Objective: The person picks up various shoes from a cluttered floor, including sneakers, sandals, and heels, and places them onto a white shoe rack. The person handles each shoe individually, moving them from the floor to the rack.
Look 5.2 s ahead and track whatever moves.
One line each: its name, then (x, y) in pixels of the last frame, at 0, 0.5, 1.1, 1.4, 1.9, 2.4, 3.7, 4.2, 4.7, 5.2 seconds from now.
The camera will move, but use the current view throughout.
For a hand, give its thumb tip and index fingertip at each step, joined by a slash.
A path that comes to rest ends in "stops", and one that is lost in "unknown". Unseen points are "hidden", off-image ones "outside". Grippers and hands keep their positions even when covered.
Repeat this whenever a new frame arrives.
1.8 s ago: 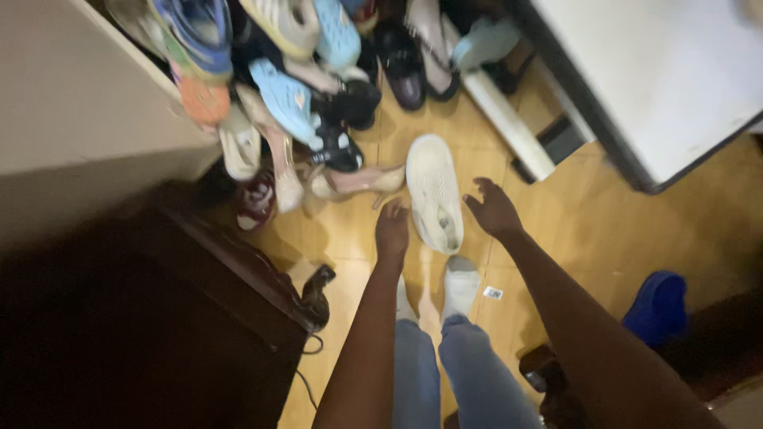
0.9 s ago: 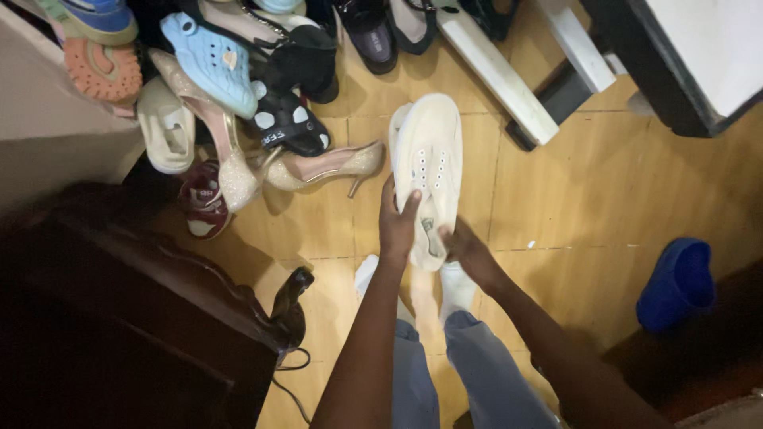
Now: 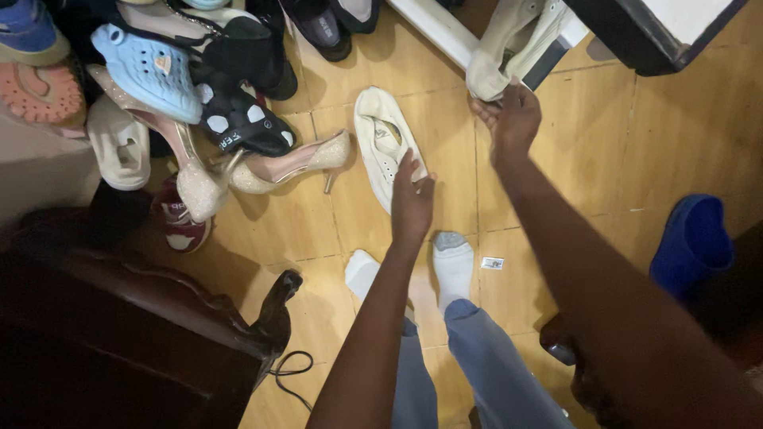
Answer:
cream laceless canvas sneaker: (384, 145) (401, 153) (403, 156) (494, 106) (530, 42) (496, 61) stops
left hand: (433, 175)/(407, 149) (408, 195)/(386, 183) (401, 200)/(386, 185) (451, 155)/(435, 126) (474, 143)/(453, 119) (420, 184)/(415, 171) (23, 314)/(65, 268) outside outside outside
right hand: (514, 86)/(501, 87) (420, 190)/(435, 173) (431, 185)/(433, 172) (480, 167)/(488, 142) (533, 58)/(542, 50) (486, 145)/(488, 151) outside outside outside outside

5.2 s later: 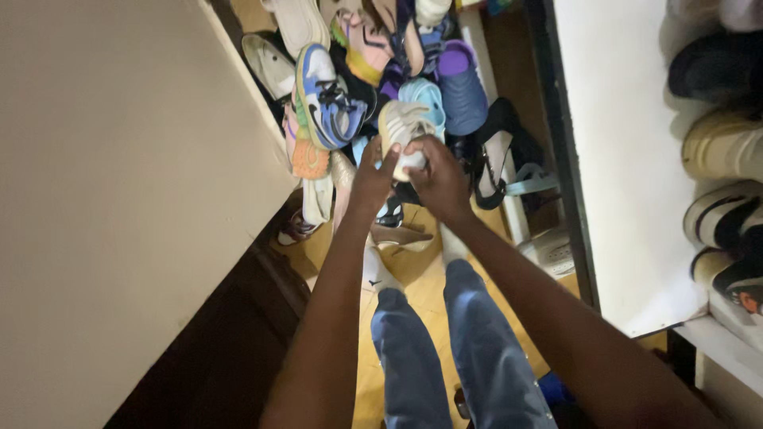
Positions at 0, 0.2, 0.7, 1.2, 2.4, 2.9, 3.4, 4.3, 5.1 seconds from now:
white striped sneaker with yellowish sole: (403, 133) (402, 138) (396, 193) (427, 147) (372, 151) stops
blue and white high-top sneaker: (328, 99) (328, 99) (328, 99) (328, 99) (328, 99) (344, 103) (317, 106) (479, 110) (494, 80)
left hand: (396, 147)/(379, 136) (398, 156)/(371, 144) (387, 207)/(368, 194) (371, 202)/(371, 194) (349, 224)/(339, 212) (356, 177)/(355, 146) (318, 167)/(314, 154) (404, 184)/(407, 159) (405, 172)/(402, 142)
right hand: (406, 170)/(411, 152) (407, 192)/(404, 170) (388, 257)/(381, 223) (408, 189)/(421, 161) (389, 210)/(389, 198) (384, 203)/(385, 193) (395, 201)/(392, 192) (447, 176)/(455, 152) (481, 99)/(483, 95)

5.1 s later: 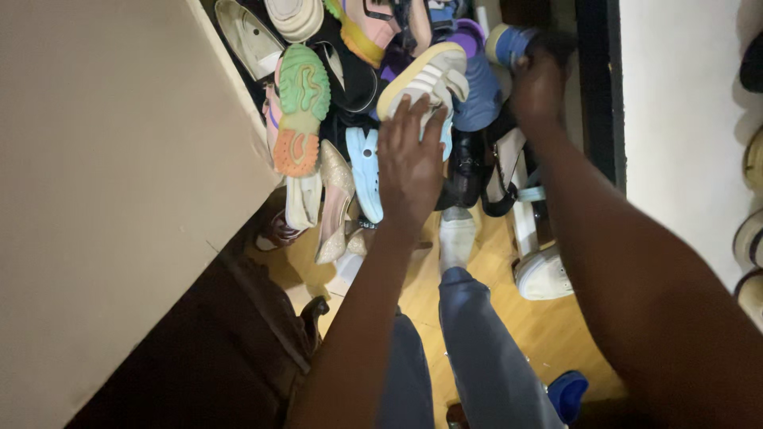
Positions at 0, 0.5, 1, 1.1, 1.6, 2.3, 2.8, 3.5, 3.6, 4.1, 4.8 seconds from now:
blue and white high-top sneaker: (525, 46) (438, 41) (369, 62) (359, 65) (338, 82) (378, 124) (459, 81) (484, 37) (479, 36) (512, 64) (512, 64)
blue and white high-top sneaker: (444, 14) (444, 14) (444, 14) (444, 14) (444, 14) (444, 14) (444, 14) (444, 14) (444, 14) (412, 48) (387, 174)
navy clog with purple strap: (477, 81) (477, 81) (477, 81) (477, 81) (505, 88) (325, 118) stops
glossy navy pointed slingback heel: (412, 26) (412, 26) (412, 26) (412, 26) (412, 26) (412, 26) (412, 26) (412, 26) (412, 26) (412, 26) (379, 96)
left hand: (439, 144)/(441, 105) (417, 133)/(384, 84) (376, 117)/(340, 65) (370, 109)/(337, 60) (334, 112)/(327, 96) (365, 116)/(374, 96) (464, 134)/(471, 93) (450, 145)/(451, 109) (448, 144)/(448, 107) (430, 125)/(436, 99) (396, 138)/(324, 96)
right hand: (524, 62)/(526, 57) (446, 77)/(451, 61) (416, 101)/(419, 78) (457, 88)/(486, 64) (492, 108)/(549, 94) (439, 131)/(454, 94) (475, 124)/(482, 89) (495, 59)/(509, 28) (490, 56)/(497, 30) (429, 62)/(442, 44) (436, 128)/(435, 116)

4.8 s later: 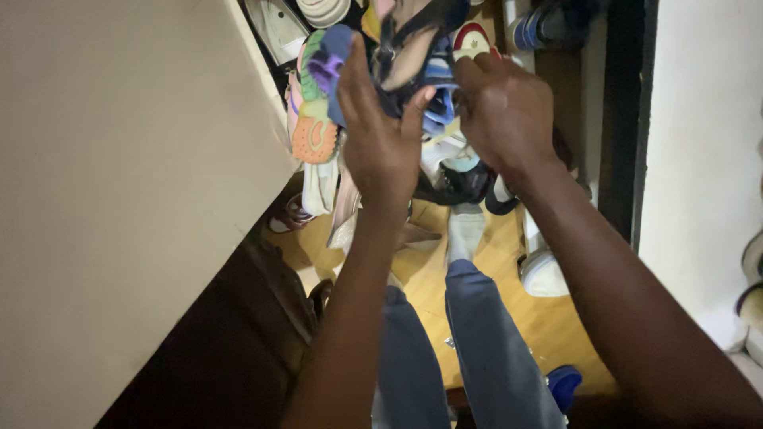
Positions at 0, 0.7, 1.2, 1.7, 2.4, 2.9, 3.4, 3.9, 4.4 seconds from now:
blue and white high-top sneaker: (440, 89) (466, 138) (486, 123) (506, 111) (547, 69) (549, 40) (523, 36) (521, 28) (530, 32)
glossy navy pointed slingback heel: (411, 50) (379, 82) (391, 125) stops
left hand: (425, 93)/(358, 46) (377, 123)/(337, 92) (485, 185)/(421, 68) (484, 142)/(458, 85) (495, 103)/(499, 66) (476, 120)/(481, 93) (472, 118)/(471, 94) (464, 119)/(464, 100) (459, 121)/(458, 103)
right hand: (461, 91)/(461, 79) (498, 140)/(479, 113) (543, 117)/(533, 107) (489, 163)/(485, 168) (502, 106)/(499, 103) (555, 45)/(558, 36) (555, 32)/(543, 35) (569, 25)/(555, 25) (543, 33)/(542, 30)

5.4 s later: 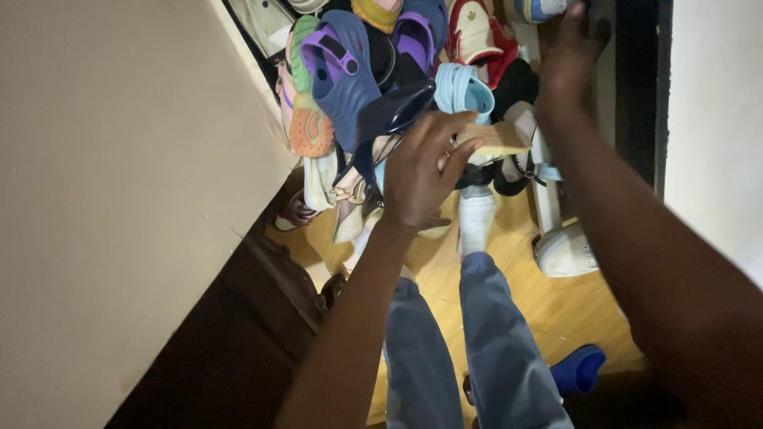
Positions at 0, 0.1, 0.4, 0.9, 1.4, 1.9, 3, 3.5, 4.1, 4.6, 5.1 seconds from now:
white striped sneaker with yellowish sole: (494, 142) (494, 142) (494, 142) (494, 142) (494, 142) (494, 142) (494, 142) (494, 142) (512, 132) (424, 229) (428, 104)
glossy navy pointed slingback heel: (389, 117) (384, 113) (388, 104) (292, 98) (306, 95) stops
black suede shoe with chain strap: (471, 175) (471, 175) (471, 175) (448, 165) (460, 158) outside (450, 21) stops
left hand: (464, 138)/(459, 105) (445, 140)/(424, 100) (360, 133)/(336, 101) (330, 134)/(254, 121) (414, 221)/(381, 195) (436, 203)/(421, 180) (522, 130)/(502, 110) (437, 165)/(416, 147) (430, 219)/(421, 202) (435, 259)/(402, 238) (400, 257)/(398, 246)
right hand: (570, 19)/(588, 24) (546, 46)/(579, 44) (463, 140)/(482, 118) (460, 213)/(464, 193) (481, 202)/(503, 200) (478, 114)/(500, 93) (584, 105)/(580, 97) (582, 148)/(565, 143) (497, 147)/(490, 135) (446, 306)/(449, 310) (461, 221)/(462, 209)

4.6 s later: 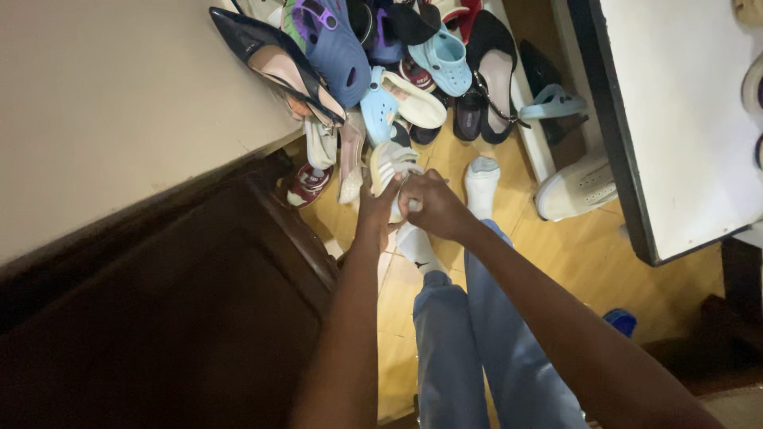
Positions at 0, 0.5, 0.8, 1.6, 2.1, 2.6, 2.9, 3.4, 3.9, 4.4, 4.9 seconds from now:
white striped sneaker with yellowish sole: (393, 174) (388, 66) (356, 27) stops
black loafer with metal buckle: (469, 116) (469, 116) (469, 116) (469, 116) (459, 113) (522, 44) outside outside outside outside hidden
left hand: (396, 176)/(369, 172) (371, 196)/(370, 191) (368, 196)/(368, 191) (414, 150)/(414, 147) (432, 163)/(420, 150) (462, 123)/(422, 78) (473, 58)/outside outside outside outside outside
right hand: (406, 211)/(407, 209) (407, 120)/(403, 104) (426, 166)/(425, 164) (455, 152)/(453, 133) (453, 138)/(456, 132) (456, 129)/(470, 88) (475, 43)/outside outside outside outside outside

